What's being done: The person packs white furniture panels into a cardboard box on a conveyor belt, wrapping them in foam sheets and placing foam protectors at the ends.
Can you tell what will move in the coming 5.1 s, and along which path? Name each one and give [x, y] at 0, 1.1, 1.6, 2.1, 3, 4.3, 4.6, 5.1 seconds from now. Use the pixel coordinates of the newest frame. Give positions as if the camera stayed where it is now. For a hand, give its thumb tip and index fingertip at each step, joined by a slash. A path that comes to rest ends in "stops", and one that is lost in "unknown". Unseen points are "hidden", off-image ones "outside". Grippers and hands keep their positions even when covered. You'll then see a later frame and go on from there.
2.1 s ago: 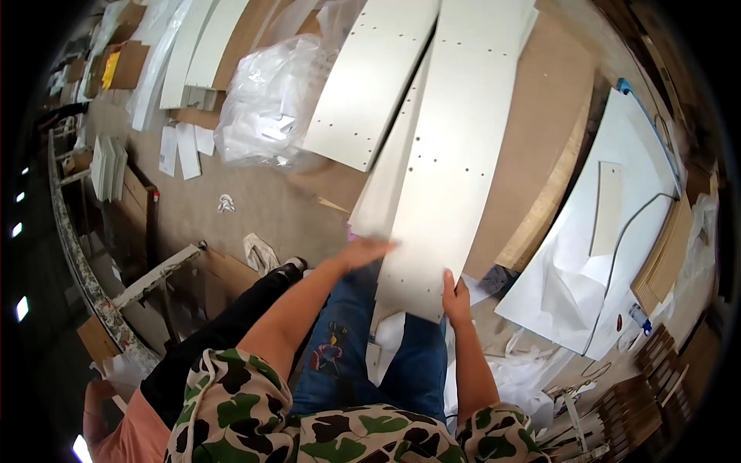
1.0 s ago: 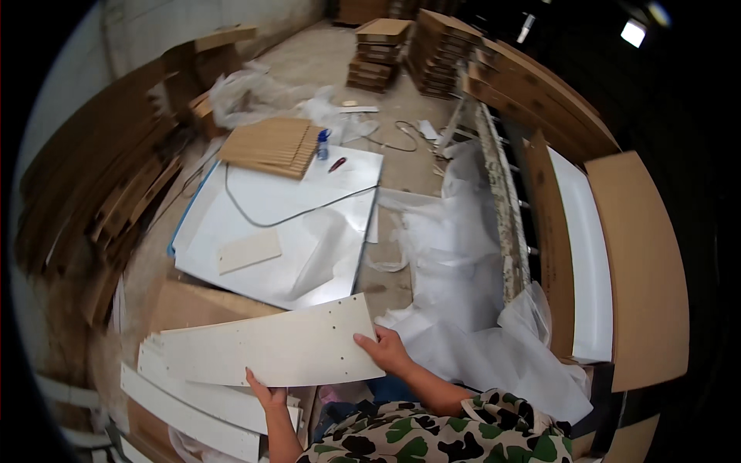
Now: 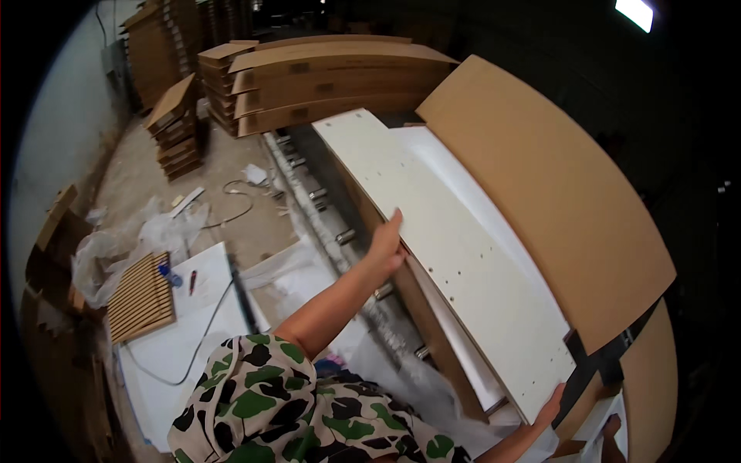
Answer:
white drilled furniture panel: [452, 249] [471, 244] [489, 249] [495, 268] [495, 268] hidden hidden hidden
left hand: [399, 208]/[412, 214] [443, 212]/[425, 212] [395, 230]/[383, 214] [450, 238]/[447, 238] [383, 461]/[386, 454] outside outside outside
right hand: [563, 381]/[550, 372] [554, 321]/[557, 341] [496, 329]/[510, 319] [383, 458]/outside outside outside outside outside

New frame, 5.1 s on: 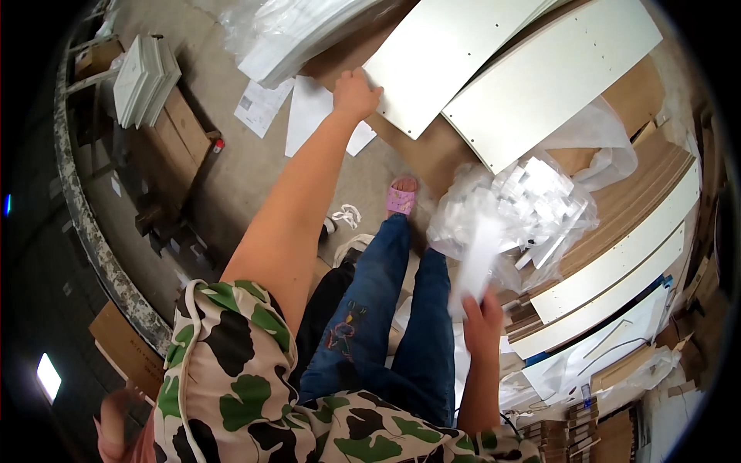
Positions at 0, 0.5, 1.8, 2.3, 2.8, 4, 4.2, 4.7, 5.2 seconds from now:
pair of white drilled panels: [452, 46] [464, 50] [565, 121] [581, 144] [616, 297] outside outside outside outside
white foam block: [477, 264] [364, 83] [538, 192] [523, 232] [518, 406] outside outside outside outside
left hand: [377, 91]/[358, 73] [382, 102]/[374, 99] [513, 131]/[495, 112] [525, 146]/[506, 146] [512, 324]/[498, 317] outside outside outside outside
right hand: [463, 288]/[468, 272] [385, 113]/[393, 112] [527, 208]/[532, 204] [515, 256]/[515, 246] [501, 410]/[508, 392] outside outside outside outside

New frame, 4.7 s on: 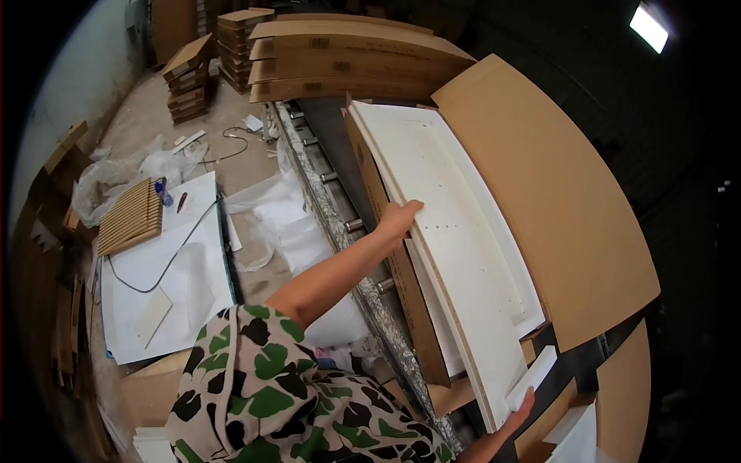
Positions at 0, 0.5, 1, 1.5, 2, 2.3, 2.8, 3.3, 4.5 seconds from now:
pair of white drilled panels: [446, 243] [436, 221] [437, 231] [438, 236] [431, 256] [432, 259] [437, 261] [435, 260] [432, 267]
white foam block: [531, 377] [503, 316] [506, 324] [505, 325] [532, 341] [492, 362] [486, 365] [490, 362] [485, 369]
left hand: [420, 202]/[416, 209] [406, 183]/[401, 185] [408, 185]/[402, 196] [406, 197]/[399, 203] [432, 237]/[419, 206] [419, 243]/[421, 208] [409, 245]/[431, 226] [410, 246]/[413, 234] [405, 251]/[405, 242]
right hand: [531, 389]/[524, 379] [505, 324]/[497, 320] [507, 327]/[498, 322] [499, 329]/[492, 326] [515, 355]/[513, 358] [483, 370]/[500, 366] [476, 375]/[490, 375] [467, 384]/[488, 373] [466, 389]/[484, 372]

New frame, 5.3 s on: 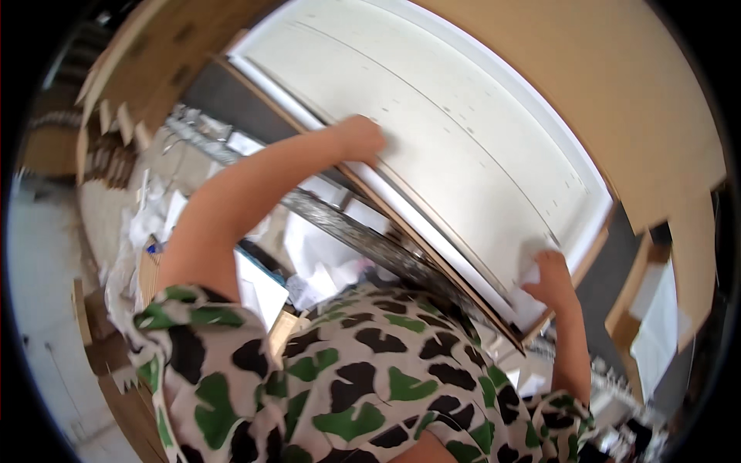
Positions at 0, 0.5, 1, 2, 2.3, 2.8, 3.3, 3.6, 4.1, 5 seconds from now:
pair of white drilled panels: [423, 156] [398, 130] [402, 127] [418, 128] stops
white foam block: [535, 278] [545, 262] [545, 262] hidden hidden hidden hidden hidden hidden hidden
crumpled white foam sheet: hidden hidden hidden [324, 239] [324, 239] [324, 239] [309, 227] [277, 222] [398, 177] [398, 191]
left hand: [370, 167]/[361, 151] [340, 140]/[343, 111] [353, 138]/[360, 122] [266, 187]/[269, 185] [297, 348]/[296, 352] [317, 360]/[319, 365] [298, 274]/[305, 279] [312, 276]/[321, 277] [295, 302]/[299, 302] [314, 293]/[312, 293]
right hand: [527, 284]/[533, 257] [480, 258]/[503, 217] [475, 252]/[477, 219] [503, 222]/[513, 199] [436, 228]/[431, 208] [374, 315]/[376, 310] [330, 268]/[330, 262] [284, 256]/[268, 243] [412, 179]/[423, 173] [402, 211]/[403, 205]

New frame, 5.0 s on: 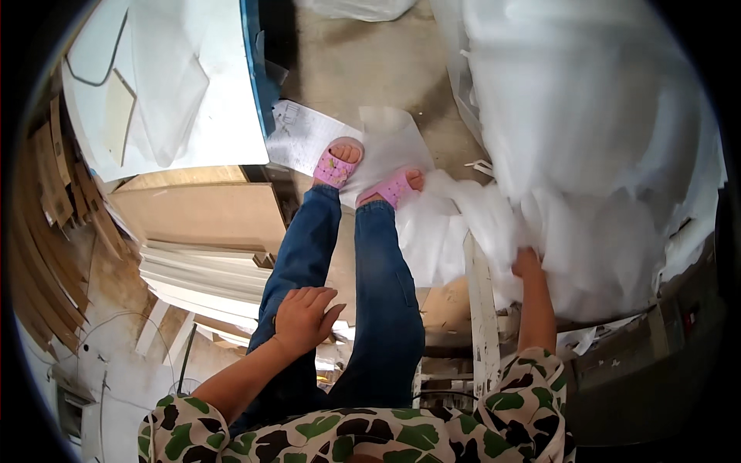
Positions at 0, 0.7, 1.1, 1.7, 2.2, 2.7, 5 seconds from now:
large translucent foam sheet: [579, 104] [568, 108] [573, 104] [634, 62] [545, 437] outside outside
crumpled white foam sheet: [538, 243] [521, 241] [521, 241] [521, 241] hidden hidden hidden
left hand: [339, 307]/[334, 295] [338, 313]/[333, 299] [338, 306]/[332, 294] [422, 301]/[448, 289] [245, 139]/[259, 75] outside unknown
right hand: [514, 264]/[519, 252] [523, 165]/[525, 167] [601, 173]/[598, 171] [617, 316]/[608, 301] outside [371, 444]/[373, 438] [370, 460]/[371, 458]

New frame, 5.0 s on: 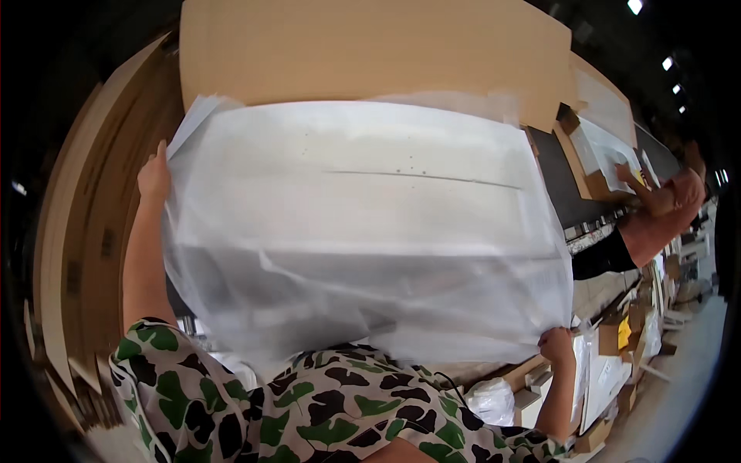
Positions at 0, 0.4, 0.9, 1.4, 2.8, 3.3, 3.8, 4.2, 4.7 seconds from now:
large translucent foam sheet: [365, 226] [351, 230] [354, 217] [357, 216] [250, 242] hidden hidden hidden hidden
stack of flat cardboard boxes: [93, 220] [93, 220] [93, 220] [93, 220] [111, 223] [150, 189] [112, 210] [85, 239] [59, 281]
left hand: [165, 165]/[165, 144] [177, 131]/[177, 129] [284, 149]/[272, 130] [294, 136]/[280, 124] [90, 381]/[76, 371] [67, 351]/[59, 343] [48, 338]/[44, 333] [43, 351]/[39, 346] unknown
right hand: [543, 348]/[539, 347] [517, 243]/[516, 240] [463, 154]/[473, 140] [453, 143]/[452, 132] [163, 248]/[173, 244] [108, 260]/[115, 249] [65, 298]/[69, 287] [56, 304]/[59, 294] [39, 285]/[45, 285]

